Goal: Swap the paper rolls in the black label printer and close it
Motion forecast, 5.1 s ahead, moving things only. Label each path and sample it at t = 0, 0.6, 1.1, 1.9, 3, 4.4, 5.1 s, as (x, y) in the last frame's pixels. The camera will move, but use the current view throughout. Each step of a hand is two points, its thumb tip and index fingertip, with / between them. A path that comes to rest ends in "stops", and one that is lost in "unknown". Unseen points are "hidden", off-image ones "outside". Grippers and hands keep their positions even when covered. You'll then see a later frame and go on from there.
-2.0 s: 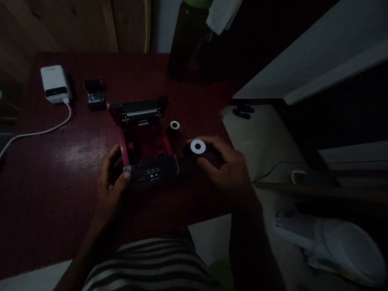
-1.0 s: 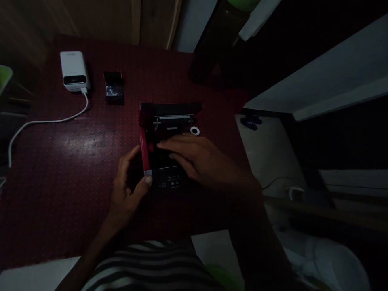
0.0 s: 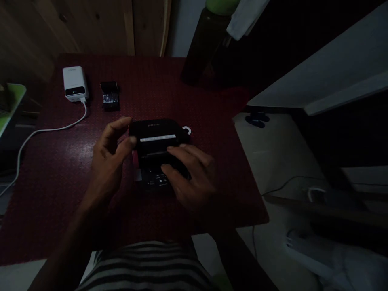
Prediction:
black paper roll with white end: hidden hidden hidden (157, 154) (154, 151) (189, 168) hidden
black paper roll with white end: (186, 132) (186, 132) (186, 132) (186, 132) (186, 132) (186, 134) (154, 149)
left hand: (137, 135)/(130, 124) (143, 157)/(137, 136) (141, 167)/(136, 145) (137, 167)/(132, 145) (144, 173)/(134, 145) (142, 174)/(133, 145) (144, 176)/(135, 145)
right hand: (170, 166)/(158, 170) (168, 168)/(153, 165) (180, 176)/(184, 159) (182, 167)/(179, 154) (160, 151)/(147, 150) (183, 142)/(182, 127) (161, 148)/(151, 150)

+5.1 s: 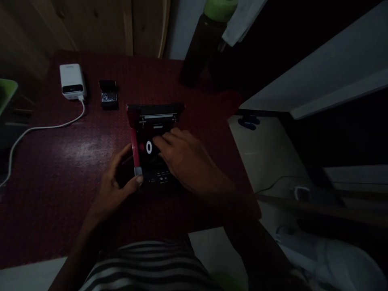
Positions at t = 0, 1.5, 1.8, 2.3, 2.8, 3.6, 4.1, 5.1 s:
black paper roll with white end: (154, 148) hidden hidden hidden hidden (157, 154) (173, 145) (205, 127)
left hand: (145, 175)/(135, 144) (139, 139)/(135, 137) (143, 154)/(134, 136) (141, 155)/(133, 138) (141, 168)/(136, 145) (142, 168)/(137, 145) (141, 168)/(133, 143) (140, 170)/(130, 144)
right hand: (161, 147)/(151, 149) (164, 165)/(156, 169) (165, 167)/(153, 170) (166, 170)/(154, 168) (184, 167)/(188, 153) (182, 166)/(185, 155) (151, 141)/(143, 146) (198, 130)/(204, 121)

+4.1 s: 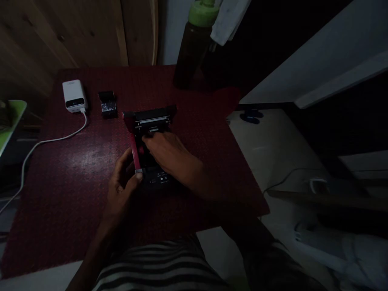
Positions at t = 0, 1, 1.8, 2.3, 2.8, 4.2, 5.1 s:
black paper roll with white end: hidden (188, 166) (189, 167) (178, 153) hidden hidden hidden
black paper roll with white end: (171, 146) (201, 126) (183, 134) stops
left hand: (142, 170)/(133, 147) (142, 172)/(131, 148) (142, 171)/(133, 148) (141, 172)/(134, 150) (142, 173)/(134, 151) (126, 129)/(132, 133) (137, 162)/(135, 148)
right hand: (150, 144)/(143, 149) (194, 130)/(200, 121) (192, 175)/(188, 160) (189, 156)/(169, 146) (153, 147)/(148, 154) (168, 163)/(156, 171) (174, 175)/(164, 168)

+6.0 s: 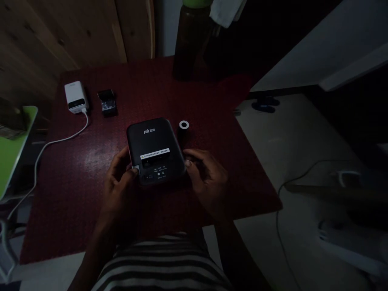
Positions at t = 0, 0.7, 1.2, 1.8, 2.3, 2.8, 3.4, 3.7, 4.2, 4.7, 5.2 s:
black paper roll with white end: hidden (154, 150) (154, 150) (147, 146) (204, 154) (188, 162) stops
black paper roll with white end: (183, 129) (183, 129) (183, 129) (183, 129) (183, 129) (183, 129) (198, 123) (171, 138) (150, 149) (153, 153) (153, 152)
left hand: (139, 165)/(135, 146) (137, 165)/(132, 146) (136, 171)/(130, 150) (137, 171)/(130, 151) (139, 169)/(129, 149) (139, 168)/(131, 149) (138, 169)/(129, 149) (138, 170)/(130, 150) (140, 171)/(130, 151) (141, 171)/(131, 150) (107, 139)/(106, 123)
right hand: (186, 161)/(182, 153) (186, 156)/(171, 152) (163, 149)/(152, 145) (152, 150)/(142, 150) (201, 159)/(200, 147) (202, 162)/(195, 149) (190, 129)/(192, 121) (176, 145)/(164, 135) (156, 147)/(151, 151) (158, 152)/(138, 159) (162, 158)/(151, 167)

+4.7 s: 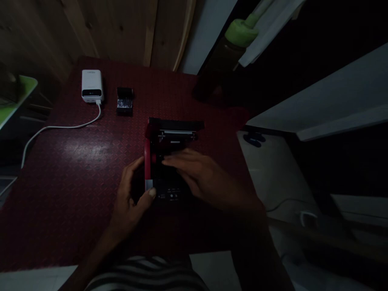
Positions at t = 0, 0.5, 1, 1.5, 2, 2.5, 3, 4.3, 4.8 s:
black paper roll with white end: (166, 166) (166, 164) (166, 164) (166, 164) (166, 164) (166, 164) (166, 164) (162, 157) (223, 149)
left hand: (154, 184)/(144, 158) (136, 147)/(130, 124) (153, 158)/(144, 138) (156, 170)/(149, 146) (154, 182)/(147, 158) (153, 181)/(147, 158) (151, 179)/(146, 157) (156, 182)/(147, 154) (154, 181)/(146, 154)
right hand: (175, 168)/(154, 171) (184, 177)/(171, 184) (190, 184)/(177, 188) (185, 188)/(174, 184) (201, 196)/(198, 183) (197, 194)/(198, 180) (201, 190)/(200, 180) (170, 161)/(159, 158) (214, 156)/(221, 144)

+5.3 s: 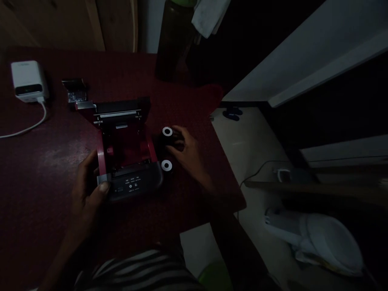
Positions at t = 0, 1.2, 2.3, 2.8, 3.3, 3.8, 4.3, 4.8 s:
black paper roll with white end: (166, 167) (124, 151) (123, 155) hidden hidden hidden hidden (130, 158)
left hand: (109, 175)/(100, 148) (111, 179)/(102, 150) (102, 177)/(100, 151) (75, 99)/(97, 118) (110, 161)/(103, 138) (108, 167)/(102, 145) (107, 173)/(103, 149) (109, 170)/(103, 148)
right hand: (168, 147)/(169, 131) (132, 151)/(124, 155) (126, 162)/(124, 170) (137, 166)/(128, 177) (140, 172)/(132, 178) (155, 172)/(143, 159) (148, 186)/(156, 162) (146, 185)/(155, 162)

